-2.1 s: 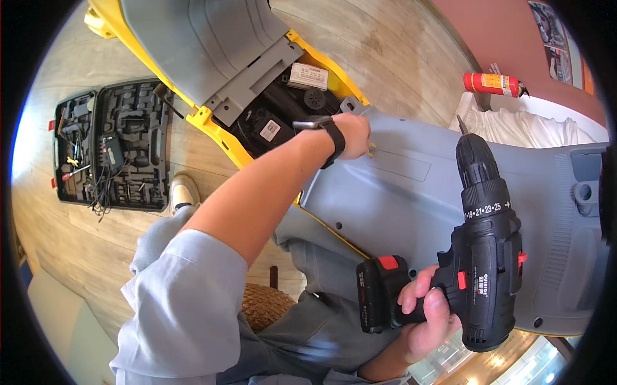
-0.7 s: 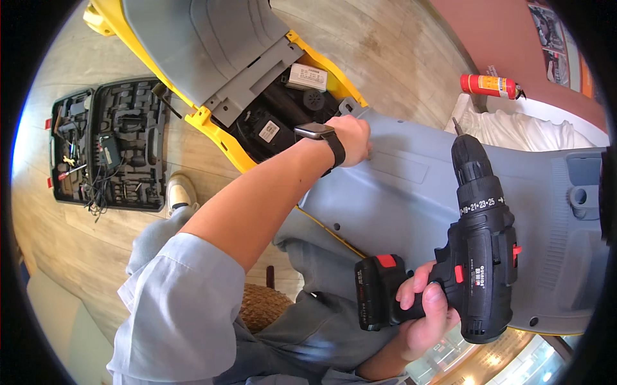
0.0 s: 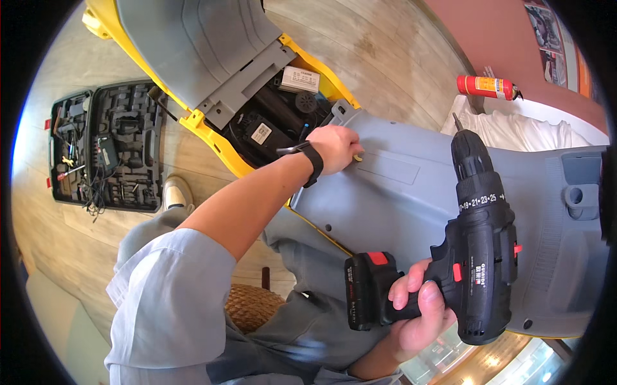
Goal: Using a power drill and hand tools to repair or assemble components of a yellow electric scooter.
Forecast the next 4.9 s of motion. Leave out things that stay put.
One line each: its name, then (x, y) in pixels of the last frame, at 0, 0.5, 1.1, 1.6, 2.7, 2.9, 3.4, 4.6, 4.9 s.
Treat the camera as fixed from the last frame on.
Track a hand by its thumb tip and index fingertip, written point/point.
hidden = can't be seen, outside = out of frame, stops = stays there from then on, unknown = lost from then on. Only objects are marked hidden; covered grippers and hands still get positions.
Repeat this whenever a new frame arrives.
black cordless power drill: (471, 257) (476, 250) (472, 246) (472, 247) (480, 247) (474, 250) (480, 240) (480, 248) (480, 251)
small brass fastener clips: (358, 158) (358, 156) (374, 157) (362, 154) (358, 157) (357, 157) (395, 145) (363, 158) (362, 159)
left hand: (359, 148)/(350, 152) (358, 149)/(349, 152) (374, 149)/(365, 154) (360, 146)/(349, 147) (359, 149)/(348, 151) (357, 151)/(348, 153) (395, 136)/(385, 149) (355, 152)/(351, 151) (355, 150)/(345, 151)
right hand: (431, 286)/(439, 252) (438, 279)/(449, 245) (435, 272)/(444, 242) (433, 276)/(444, 245) (443, 274)/(452, 242) (439, 277)/(447, 243) (446, 267)/(450, 239) (446, 278)/(450, 246) (446, 279)/(448, 246)

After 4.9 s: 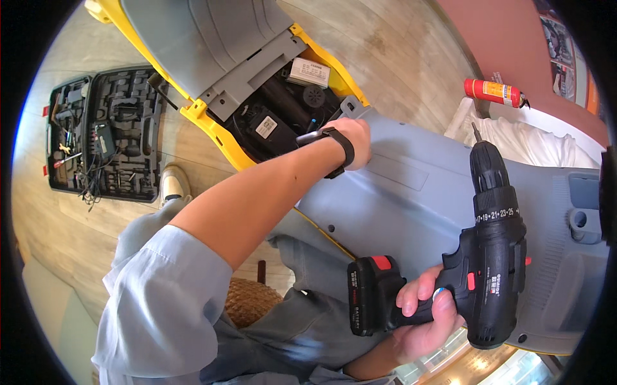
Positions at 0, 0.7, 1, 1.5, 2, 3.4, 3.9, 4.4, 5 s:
black cordless power drill: (485, 266) (488, 261) (487, 263) (482, 256) (484, 263) (490, 268) (484, 259) (474, 249) (484, 237)
small brass fastener clips: (370, 158) (368, 158) (367, 158) (388, 147) (364, 154) hidden hidden (100, 213) hidden
left hand: (363, 150)/(352, 149) (370, 152)/(361, 152) (370, 149)/(359, 151) (393, 138)/(377, 148) (363, 151)/(352, 148) (367, 151)/(357, 143) (332, 139)/(332, 128) (94, 197)/(97, 197) (90, 163)/(89, 167)
right hand: (450, 291)/(454, 257) (454, 287)/(458, 256) (451, 290)/(456, 257) (451, 280)/(455, 249) (449, 287)/(457, 255) (454, 291)/(463, 255) (453, 281)/(448, 263) (453, 270)/(447, 269) (460, 264)/(446, 261)

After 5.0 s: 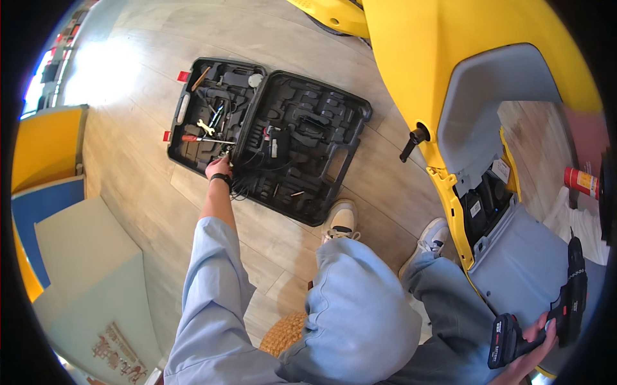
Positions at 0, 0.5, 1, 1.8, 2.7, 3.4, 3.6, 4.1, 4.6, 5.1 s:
black cordless power drill: (569, 303) (563, 309) (556, 324) (558, 327) (520, 347) outside outside outside outside outside
left hand: (226, 153)/(223, 157) (304, 131)/(302, 128) (306, 124)/(307, 121) (427, 208)/(428, 201) (535, 280)/(529, 281) (519, 335)/(521, 328) (514, 333)/(515, 326) (486, 297)/(483, 306) (467, 277)/(469, 274) (461, 245)/(452, 234)
right hand: (555, 318)/(549, 317) (550, 326)/(544, 321) (540, 340)/(536, 333) (542, 337)/(540, 326) (507, 351)/(534, 335) outside outside outside outside/(508, 381) outside/(477, 382)

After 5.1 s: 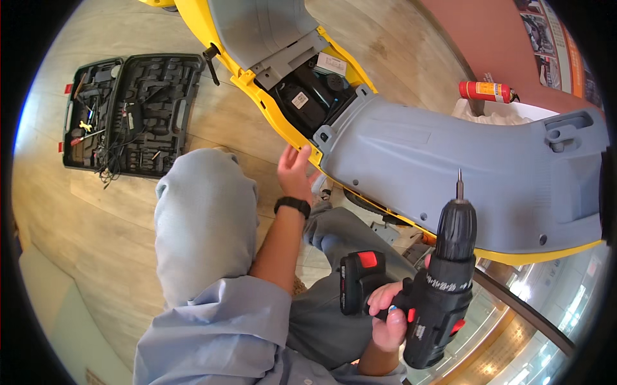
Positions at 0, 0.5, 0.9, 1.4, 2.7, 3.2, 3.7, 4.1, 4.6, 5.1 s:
black cordless power drill: (432, 303) (433, 289) (450, 279) (451, 283) (453, 277) (452, 277) (454, 274) (453, 273) (455, 279) (462, 289)
left hand: (308, 147)/(302, 144) (309, 139)/(295, 136) (307, 136)/(291, 134) (314, 143)/(306, 140) (335, 176)/(331, 163) (356, 191)/(348, 173) (355, 196)/(347, 172) (355, 194)/(347, 170) (338, 180)/(340, 173) (340, 177)/(343, 179)
right hand: (387, 308)/(390, 294) (394, 300)/(390, 285) (418, 295)/(429, 245) (427, 293)/(437, 247) (430, 289)/(436, 245) (430, 292)/(435, 245) (431, 291)/(434, 244) (430, 289)/(427, 248) (432, 296)/(433, 252) (440, 304)/(440, 259)

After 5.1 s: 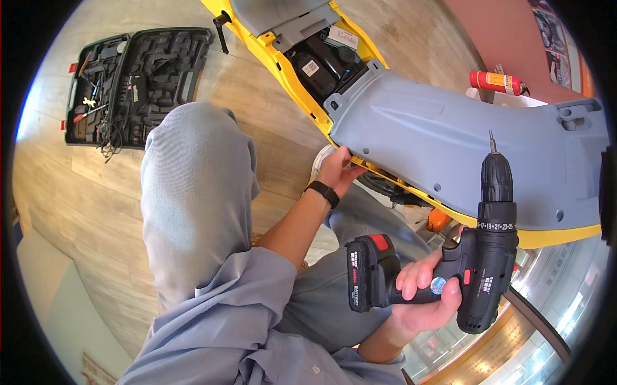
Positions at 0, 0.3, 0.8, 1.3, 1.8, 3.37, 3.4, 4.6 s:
black cordless power drill: (482, 263) (482, 259) (471, 262) (473, 258) (456, 251) (442, 162) (444, 166) (423, 200)
yellow scooter side trim panel: (291, 85) (291, 85) (291, 85) (291, 85) (291, 78) (290, 81) (285, 82) (280, 92)
left hand: (350, 148)/(353, 151) (348, 146)/(354, 145) (352, 151)/(359, 151) (353, 155)/(359, 149) (295, 63)/(287, 74) (233, 60)/(259, 55) (232, 61)/(256, 56) (243, 58)/(257, 57)
right hand: (460, 278)/(458, 230) (461, 275)/(462, 226) (449, 278)/(436, 249) (453, 274)/(425, 268) (430, 276)/(415, 253) (408, 172)/(405, 144) (405, 171)/(402, 143) (385, 225)/(357, 194)

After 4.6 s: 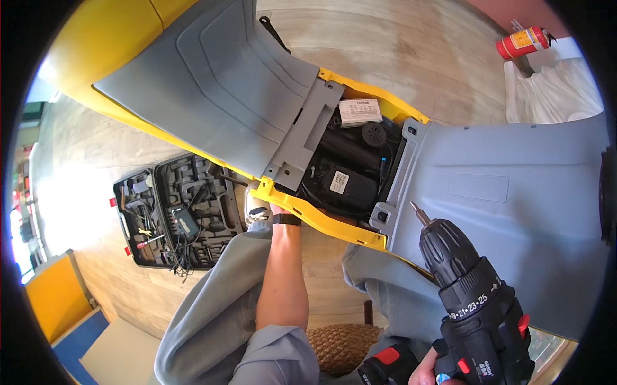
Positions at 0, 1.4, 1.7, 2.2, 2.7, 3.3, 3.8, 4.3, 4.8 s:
black cordless power drill: (475, 332) (428, 332) (435, 329) (439, 332) (448, 329) (467, 327) (459, 378) outside outside
yellow scooter side trim panel: (317, 219) (303, 221) (298, 225) (299, 218) (309, 221) (310, 215) (292, 219) (321, 221) (321, 221)
left hand: (269, 172)/(282, 164) (336, 220)/(325, 207) (340, 219)/(328, 208) (344, 215)/(331, 206) (365, 227)/(355, 221) (365, 228)/(354, 222) (359, 219)/(370, 211) (411, 236)/(419, 234) (413, 246)/(420, 240)
right hand: (428, 373)/(410, 335) (409, 380)/(407, 357) (410, 375)/(406, 338) (408, 377)/(411, 337) (413, 378)/(416, 347) (455, 360)/(428, 360) outside/(433, 378) outside/(518, 368) outside/(508, 360)

